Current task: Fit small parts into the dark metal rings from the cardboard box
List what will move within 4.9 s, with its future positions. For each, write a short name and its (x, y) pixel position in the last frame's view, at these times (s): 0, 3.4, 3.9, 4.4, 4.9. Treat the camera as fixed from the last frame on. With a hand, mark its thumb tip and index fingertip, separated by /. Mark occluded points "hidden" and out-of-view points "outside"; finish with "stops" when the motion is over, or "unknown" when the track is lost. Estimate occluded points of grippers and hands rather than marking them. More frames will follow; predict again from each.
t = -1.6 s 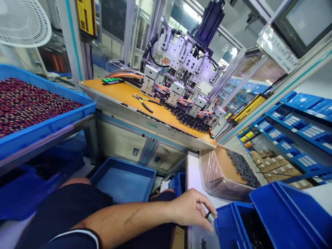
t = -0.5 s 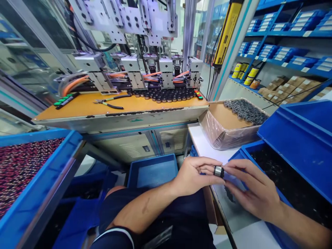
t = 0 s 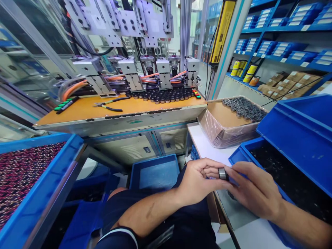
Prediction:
dark metal ring: hidden hidden hidden (189, 147) (184, 159)
left hand: (232, 191)/(225, 166) (228, 112)/(228, 109) (235, 113)/(233, 111) (190, 153)/(193, 143) (189, 170)/(191, 154)
right hand: (225, 180)/(225, 171) (271, 173)/(260, 174) unknown

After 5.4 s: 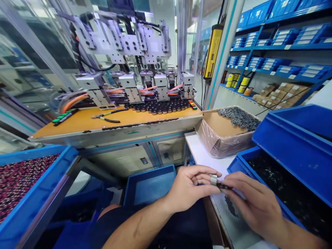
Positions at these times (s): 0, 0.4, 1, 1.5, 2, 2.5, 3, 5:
dark metal ring: (214, 180) (221, 183) (220, 183) (219, 185) (218, 186) (217, 187) (215, 188) hidden
left hand: (222, 195)/(218, 174) (231, 199)/(224, 176) (229, 203)/(224, 177) (228, 203)/(223, 178) (225, 205)/(222, 179) (224, 206)/(221, 180) (222, 206)/(219, 181) unknown
right hand: (227, 185)/(221, 183) (232, 183)/(225, 180) (230, 189)/(224, 180) (231, 190)/(223, 183) (229, 191)/(223, 184) (228, 192)/(222, 186) (225, 193)/(219, 187) unknown

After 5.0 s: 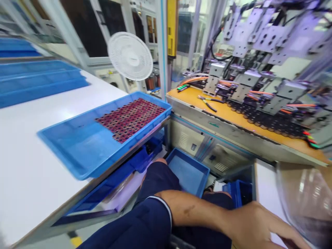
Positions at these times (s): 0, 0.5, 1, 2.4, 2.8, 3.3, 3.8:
dark metal ring: hidden (302, 242) outside outside outside outside outside

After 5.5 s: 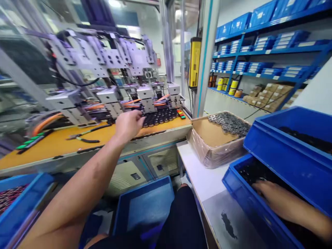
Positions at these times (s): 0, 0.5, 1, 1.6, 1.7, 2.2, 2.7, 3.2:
dark metal ring: hidden hidden hidden hidden (223, 134) (176, 202) (196, 227) (196, 228)
small black plastic insert: hidden hidden hidden hidden hidden (216, 194) (200, 232) (201, 234)
left hand: (145, 117)/(144, 115) (231, 136)/(228, 132) (235, 137)/(232, 132) (235, 133)/(233, 130) (229, 140)/(228, 134) (178, 219)/(183, 195) outside/(202, 217) outside/(202, 217)

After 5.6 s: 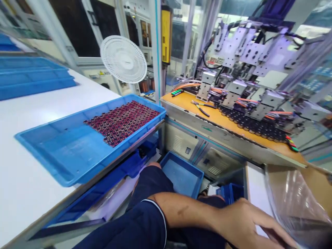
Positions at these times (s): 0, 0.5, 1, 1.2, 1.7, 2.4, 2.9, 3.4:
dark metal ring: hidden hidden (300, 248) outside outside outside outside outside
small black plastic insert: hidden hidden (292, 241) outside hidden hidden hidden hidden

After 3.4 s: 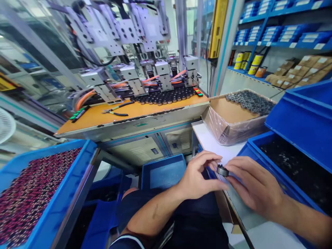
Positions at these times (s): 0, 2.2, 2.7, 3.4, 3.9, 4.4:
dark metal ring: hidden hidden (233, 103) (198, 166) (214, 172) (215, 172)
left hand: (232, 189)/(225, 163) (232, 103)/(229, 99) (239, 108)/(239, 98) (201, 177)/(203, 163) (220, 186)/(219, 166) (223, 189)/(219, 166)

